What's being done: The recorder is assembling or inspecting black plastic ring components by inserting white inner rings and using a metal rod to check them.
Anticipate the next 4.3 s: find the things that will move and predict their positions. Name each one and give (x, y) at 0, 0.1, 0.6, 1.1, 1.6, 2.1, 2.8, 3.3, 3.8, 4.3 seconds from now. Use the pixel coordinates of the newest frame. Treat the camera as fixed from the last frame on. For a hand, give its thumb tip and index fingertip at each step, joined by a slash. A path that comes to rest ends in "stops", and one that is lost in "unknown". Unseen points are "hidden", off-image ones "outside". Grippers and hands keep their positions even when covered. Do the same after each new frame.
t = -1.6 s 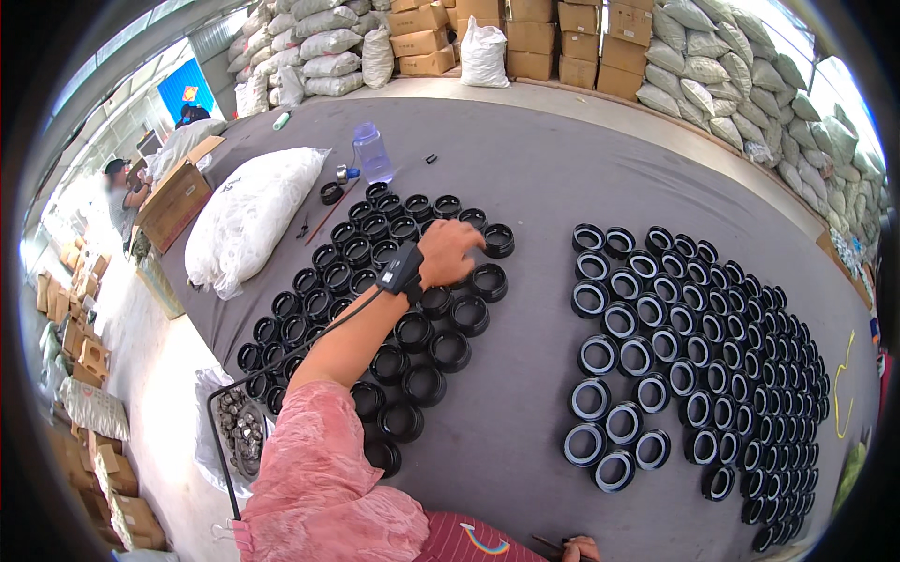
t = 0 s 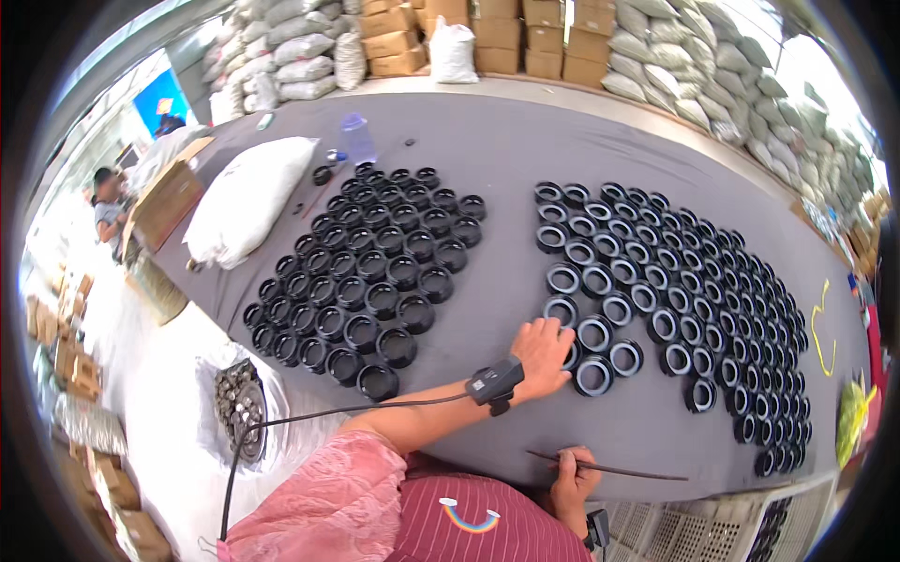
thin metal rod: (607, 468) (610, 468) (589, 461) (585, 458) (574, 471) (586, 433) (640, 386) (614, 418) (614, 437) (625, 429)
black plastic ring with white insert: (565, 354) (559, 365) (511, 420) (512, 424) (512, 421) (505, 424) (481, 356) stops
black plastic ring with white insert: (593, 375) (593, 375) (593, 375) (593, 375) (593, 375) (593, 375) (582, 376) (530, 411) (521, 415) (522, 421)
left hand: (566, 373)/(567, 337) (557, 384)/(562, 347) (495, 452)/(502, 414) (495, 448)/(496, 433) (494, 447)/(494, 430) (501, 448)/(505, 395) (529, 405)/(542, 364) (521, 429)/(523, 413) (506, 439)/(512, 421) (505, 441)/(506, 431)
right hand: (566, 453)/(559, 456) (569, 454)/(562, 456) (554, 442)/(548, 441) (525, 440)/(525, 444) (517, 431)/(518, 430) (543, 422)/(534, 429) (595, 377)/(595, 381) (548, 418)/(550, 420) (554, 426)/(551, 431) (553, 427)/(555, 431)

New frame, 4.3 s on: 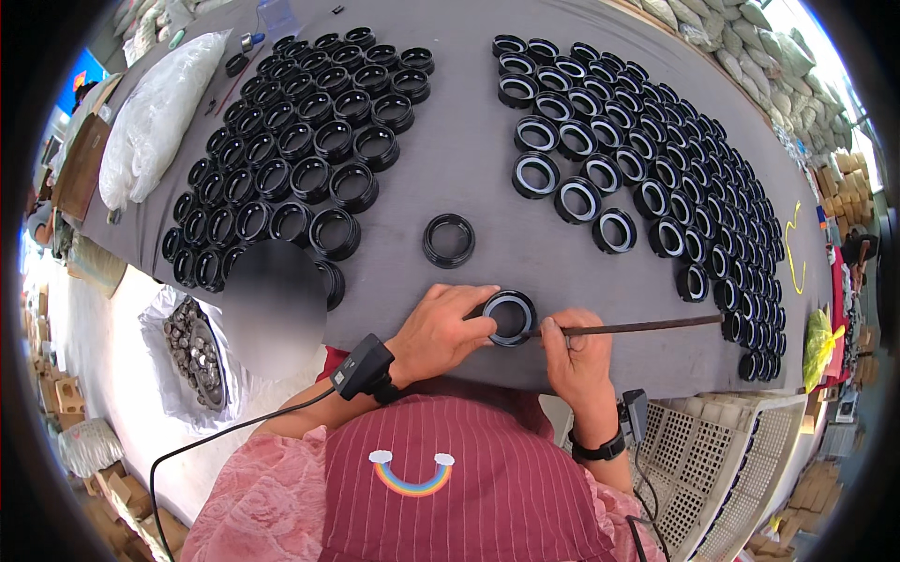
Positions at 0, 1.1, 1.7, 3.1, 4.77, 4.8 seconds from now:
thin metal rod: (630, 327) (623, 331) (616, 341) (614, 344) (598, 339) (598, 342)
black plastic ring with white insert: (449, 240) (449, 240) (451, 240) (378, 32) stops
black plastic ring with white insert: (508, 318) (518, 299) (509, 266) (412, 37) stops
black plastic ring with white insert: (534, 174) (534, 174) (534, 174) (534, 174) (503, 305) (503, 305)
left hand: (486, 342)/(488, 329) (512, 322)/(524, 264) (495, 299)/(500, 257) (467, 100)/(484, 85) (495, 335)/(502, 278) (494, 335)/(503, 281)
right hand: (544, 323)/(547, 328) (600, 310)/(588, 316) (586, 330)/(575, 337) (575, 340)/(565, 344) (524, 317)/(516, 319) (528, 318)/(520, 319)

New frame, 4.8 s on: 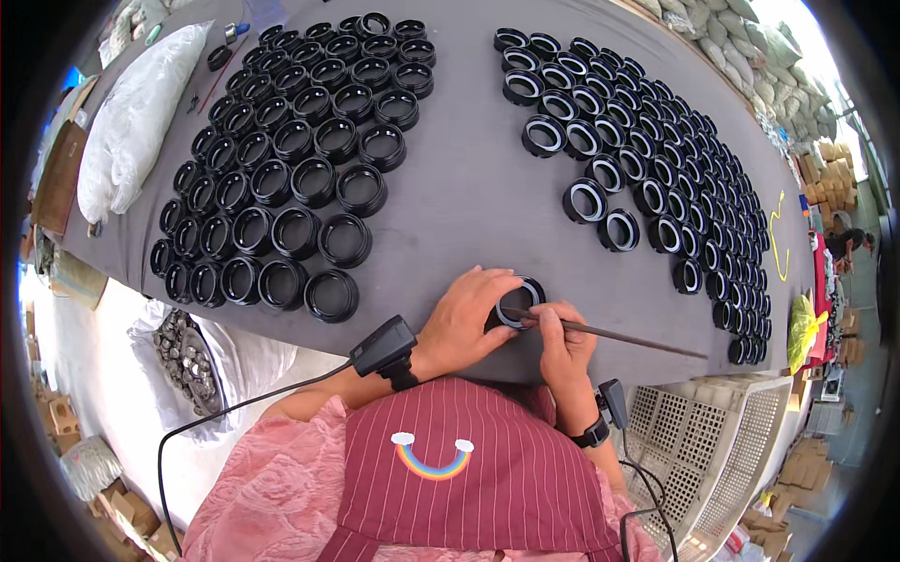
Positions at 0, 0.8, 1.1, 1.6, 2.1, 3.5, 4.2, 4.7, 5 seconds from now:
thin metal rod: (607, 334) (583, 349) (610, 306) (600, 318) (617, 304) (612, 327) (595, 352) (606, 316) (660, 321)
black plastic ring with white insert: (519, 303) (517, 294) (519, 295) (515, 296) (519, 296) (439, 244) stops
black plastic ring with white insert: (584, 201) (584, 201) (584, 201) (584, 201) (584, 201) (522, 307) (526, 305) (524, 304) (492, 286)
left hand: (509, 331)/(517, 280) (505, 324)/(507, 287) (507, 323)/(509, 264) (508, 322)/(507, 265) (510, 319)/(506, 264) (499, 334)/(504, 321) (501, 330)/(510, 304) (514, 336)/(523, 277) (485, 307)/(498, 254)
right hand: (541, 314)/(532, 315) (529, 300)/(531, 301) (545, 301)/(536, 306) (533, 291)/(529, 289) (541, 298)/(540, 304) (550, 321)/(539, 325) (542, 318)/(539, 309) (564, 309)/(549, 314) (621, 296)/(607, 298)

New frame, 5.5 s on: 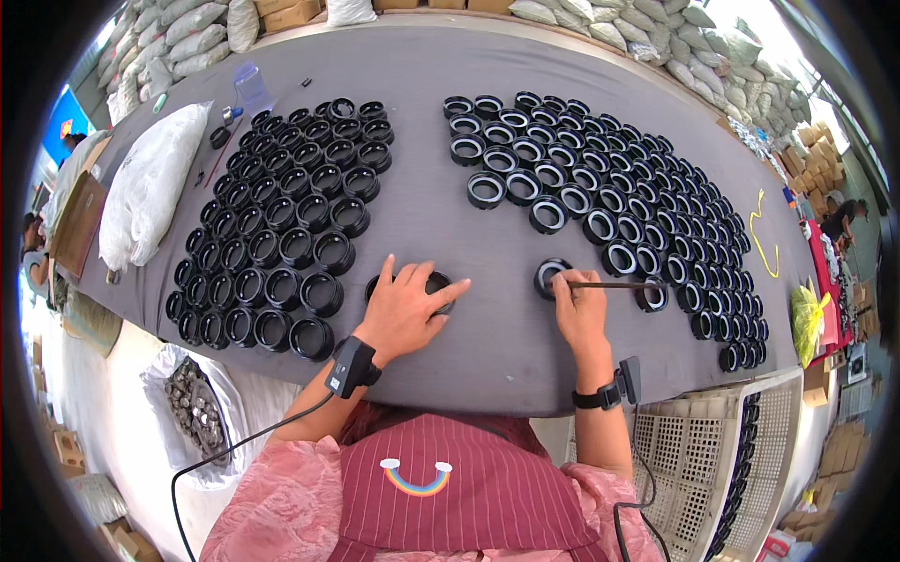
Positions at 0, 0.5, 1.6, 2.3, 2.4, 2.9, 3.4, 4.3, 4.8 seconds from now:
thin metal rod: (607, 285) (590, 359) (574, 370) (615, 279) (616, 252) (584, 285) (585, 366) (586, 358) (583, 344)
black plastic ring with white insert: (380, 289) (377, 283) (377, 283) (377, 283) (372, 272) (375, 244) stops
black plastic ring with white insert: (553, 278) (483, 360) (483, 357) (404, 318) (397, 309) (377, 286) stops
black plastic ring with white insert: (547, 215) (547, 215) (547, 215) (547, 215) (547, 215) (511, 317) (497, 358) (493, 358) (417, 352)
left hand: (438, 316)/(465, 277) (476, 397)/(481, 352) (472, 385)/(475, 344) (411, 351)/(418, 304) (404, 342)/(412, 299) (477, 371)/(474, 320) (480, 387)/(483, 370) (487, 381)/(490, 328) (421, 375)/(427, 332)
right hand: (557, 279)/(557, 280) (523, 358)/(516, 363) (509, 369)/(502, 371) (572, 248)/(565, 249) (568, 225)/(565, 224) (528, 309)/(525, 318) (525, 366)/(516, 371) (514, 363)/(510, 370) (554, 342)/(542, 346)

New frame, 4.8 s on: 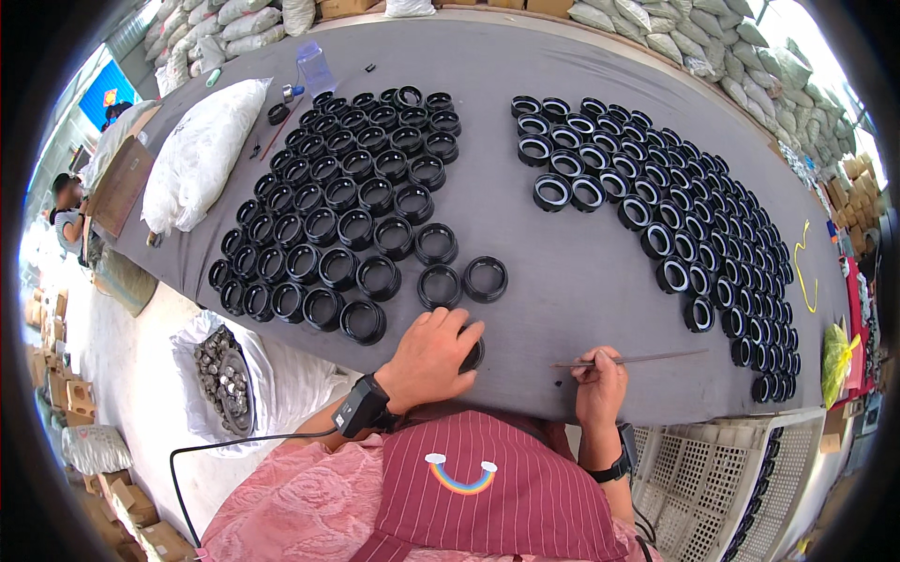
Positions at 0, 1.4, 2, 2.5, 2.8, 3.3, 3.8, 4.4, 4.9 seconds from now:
thin metal rod: (630, 358) (615, 301) (625, 382) (621, 395) (620, 371) (645, 357) (607, 356) (632, 366) (659, 298)
black plastic ring with white insert: (470, 348) (427, 315) stops
black plastic ring with white insert: (551, 191) (546, 350) (535, 360) (538, 361) (536, 359) (518, 343) (524, 346) (498, 316) (475, 290)
left hand: (468, 372)/(481, 330) (536, 381)/(542, 320) (532, 388)/(540, 343) (532, 390)/(518, 375) (532, 386)/(537, 338) (506, 364)/(525, 329) (516, 369)/(542, 327) (514, 338)/(528, 307) (522, 351)/(542, 314)
right hand: (602, 353)/(591, 356) (562, 330)/(560, 342) (552, 369)/(545, 372) (561, 354)/(557, 354) (548, 364)/(545, 366) (602, 353)/(589, 363) (558, 354)/(545, 363) (584, 362)/(571, 371) (611, 261)/(605, 258)

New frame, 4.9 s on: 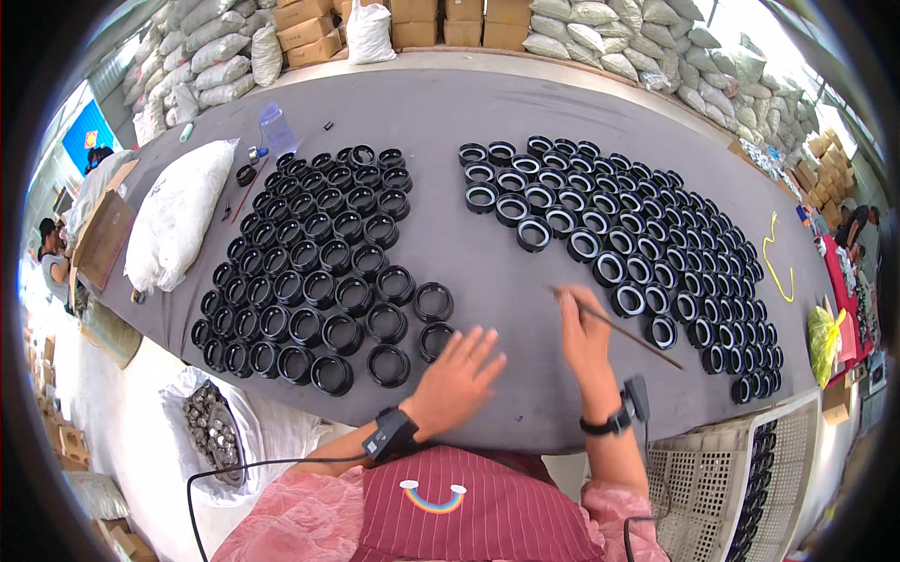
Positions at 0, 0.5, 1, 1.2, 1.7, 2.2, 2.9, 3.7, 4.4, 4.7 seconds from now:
thin metal rod: (616, 327) (564, 252) (582, 363) (595, 387) (590, 410) (587, 380) (575, 378) (585, 353) stops
black plastic ring with white insert: (533, 233) (537, 271) (504, 388) (504, 388) (507, 390) (505, 389) (468, 395) (446, 375) (439, 382) (439, 382)
left hand: (486, 391)/(501, 356) (488, 405)/(489, 369) (498, 416)/(496, 372) (493, 418)/(494, 393) (494, 414)/(492, 401) (492, 411)/(489, 399) (453, 408)/(441, 394) (444, 398)/(434, 383) (493, 155)/(490, 141) (505, 164)/(505, 163)
right hand: (564, 299)/(559, 295) (540, 263)/(543, 267) (517, 384)/(516, 390) (530, 391)/(524, 395) (532, 384)/(531, 382) (554, 377)/(545, 382) (518, 384)/(515, 389) (535, 342)/(524, 344) (539, 344)/(523, 350) (546, 345)/(530, 350)

